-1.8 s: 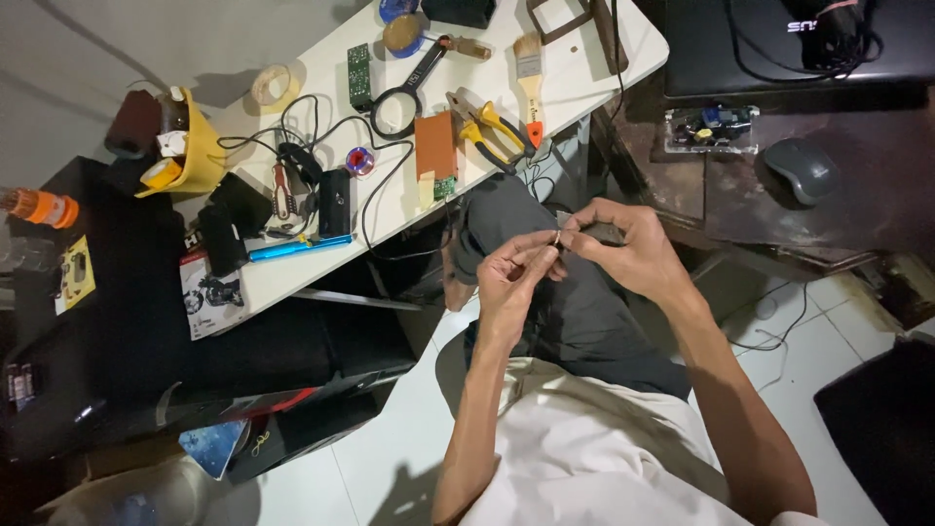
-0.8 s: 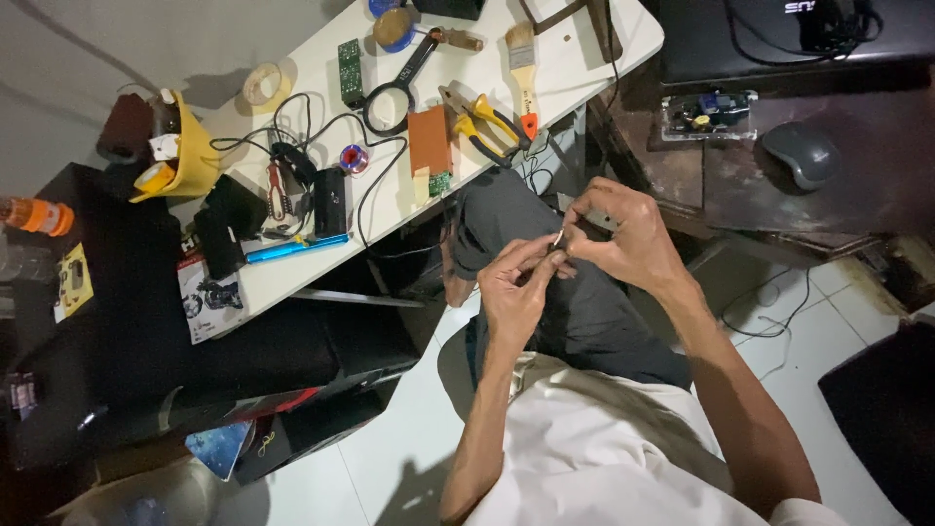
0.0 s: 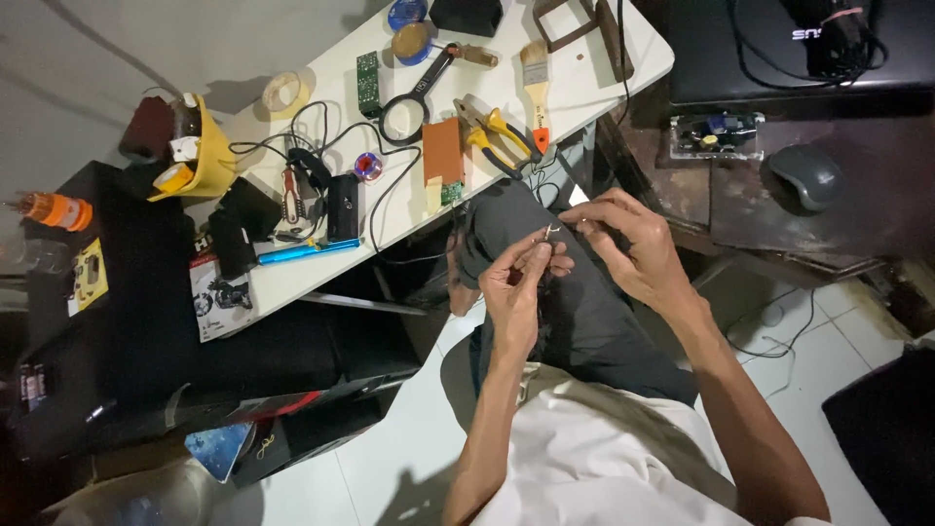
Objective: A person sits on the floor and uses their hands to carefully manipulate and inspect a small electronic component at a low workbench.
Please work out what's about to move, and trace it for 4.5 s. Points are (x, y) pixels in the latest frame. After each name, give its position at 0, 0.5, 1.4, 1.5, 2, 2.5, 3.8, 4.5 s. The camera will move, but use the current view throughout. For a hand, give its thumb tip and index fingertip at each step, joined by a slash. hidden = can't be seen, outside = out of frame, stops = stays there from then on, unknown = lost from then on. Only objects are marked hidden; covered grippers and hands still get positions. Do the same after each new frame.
right hand: (586, 223)/(566, 218) (570, 227)/(578, 208) (565, 228)/(559, 217) (572, 228)/(566, 215) (567, 234)/(559, 230) (569, 231)/(560, 231) stops

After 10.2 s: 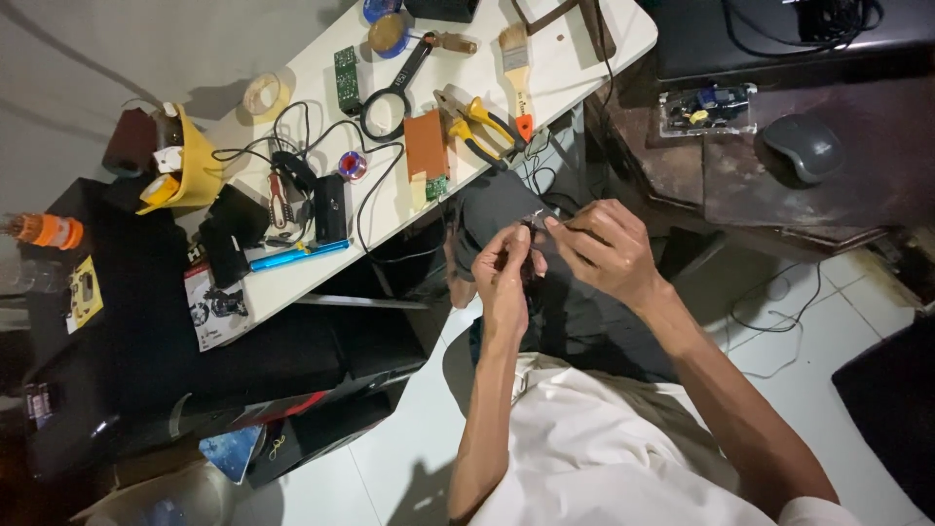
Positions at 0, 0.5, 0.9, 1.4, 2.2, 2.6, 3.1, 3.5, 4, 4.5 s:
right hand: (554, 226)/(557, 233) (555, 221)/(552, 232) (553, 220)/(546, 229) (544, 223)/(544, 234) (548, 215)/(545, 226) (542, 222)/(543, 220) (547, 218)/(545, 218) (549, 221)/(548, 228) (546, 213)/(544, 225) (544, 228)/(553, 219)

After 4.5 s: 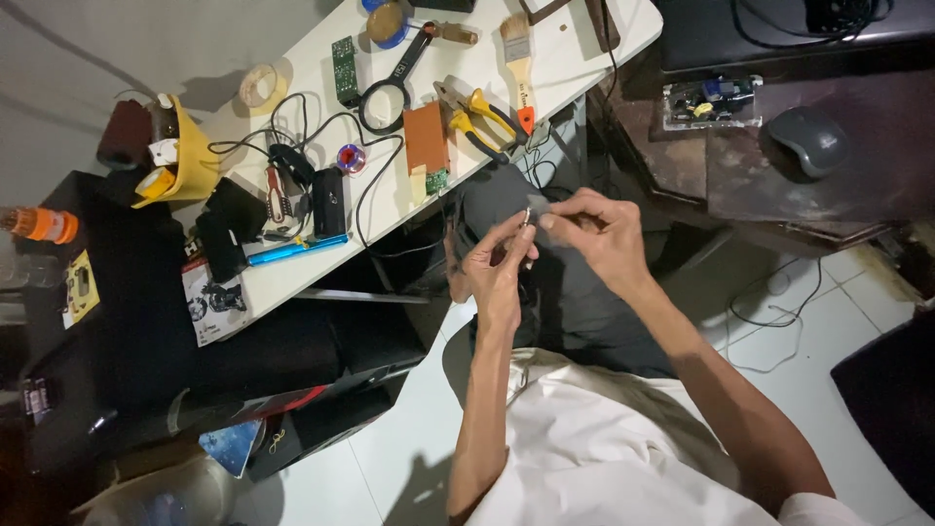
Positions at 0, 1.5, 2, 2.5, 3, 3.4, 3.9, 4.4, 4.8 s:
black cable with stripped end: (526, 224) (525, 222) (533, 228) (531, 226) (529, 226) (545, 227) stops
small metal blade: (538, 206) (534, 217) (534, 221) (536, 219) (553, 197) (550, 212) (555, 212) stops
left hand: (531, 232)/(524, 216) (521, 224)/(529, 226) (534, 232)/(539, 230) (530, 232)/(534, 231) (529, 231)/(532, 222) (549, 239)/(541, 223) stops
right hand: (547, 229)/(555, 219) (550, 219)/(546, 225) (544, 223)/(546, 234) (551, 215)/(553, 226) (570, 196)/(559, 186) (554, 222)/(554, 207) (559, 225)/(562, 221) stops

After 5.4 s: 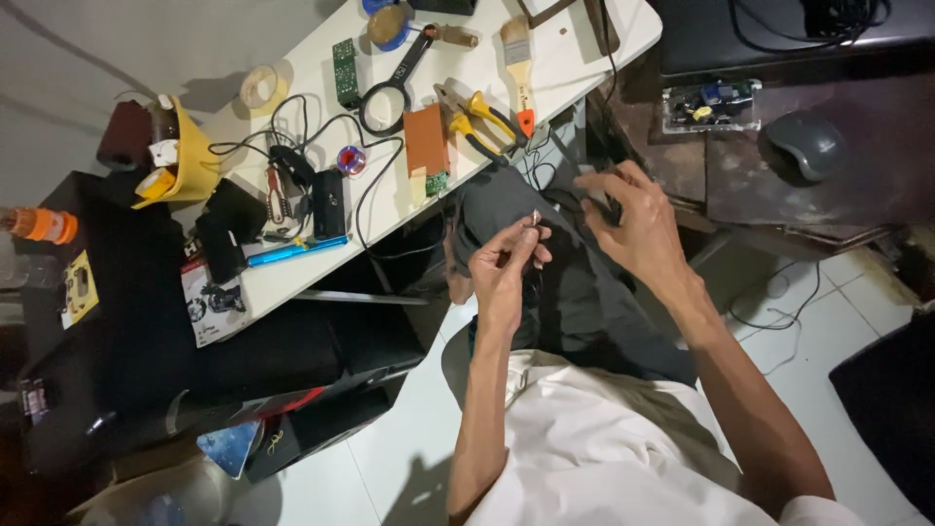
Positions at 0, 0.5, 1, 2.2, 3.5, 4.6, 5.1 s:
small metal blade: (579, 186) (549, 206) (557, 184) (538, 220) stops
right hand: (588, 198)/(579, 187) (552, 220)/(554, 218) (566, 207)/(553, 197) (559, 219)/(549, 223) (567, 217)/(556, 225) (566, 200)/(557, 221) (558, 218)/(556, 223)

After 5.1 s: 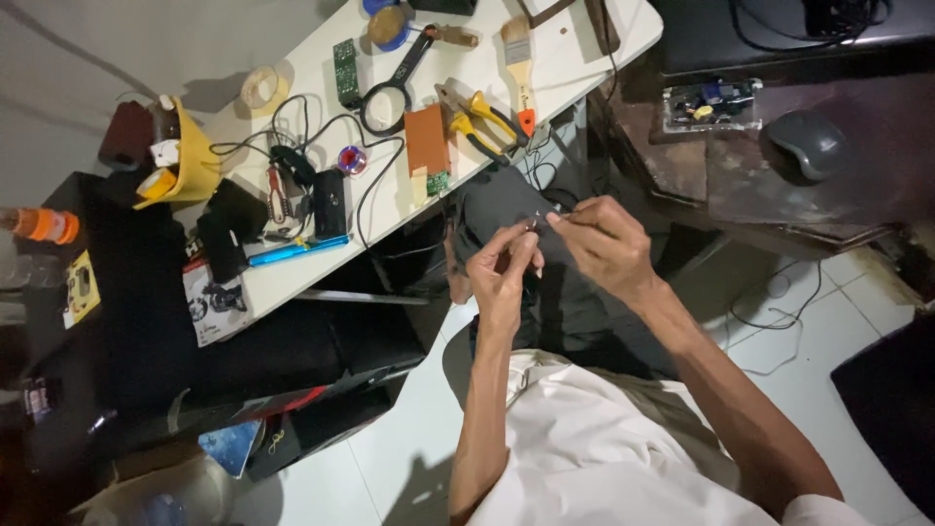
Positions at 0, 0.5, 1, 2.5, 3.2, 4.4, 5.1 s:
black cable with stripped end: (532, 228) (530, 227) (532, 228) (533, 229) (543, 233) (506, 232) (523, 228)
small metal blade: (542, 218) (536, 223) (536, 225) (556, 185) (554, 209) (620, 189) (543, 223)
left hand: (534, 238)/(536, 225) (533, 238)/(531, 221) (532, 239)/(531, 225) (532, 238)/(532, 223) (539, 241)/(543, 231) (503, 241)/(514, 229) (518, 237)/(520, 223)
right hand: (557, 218)/(555, 224) (555, 221)/(548, 230) (558, 224)/(546, 231) (558, 213)/(562, 194) (556, 218)/(561, 221) (620, 193)/(634, 201) (556, 222)/(556, 216)

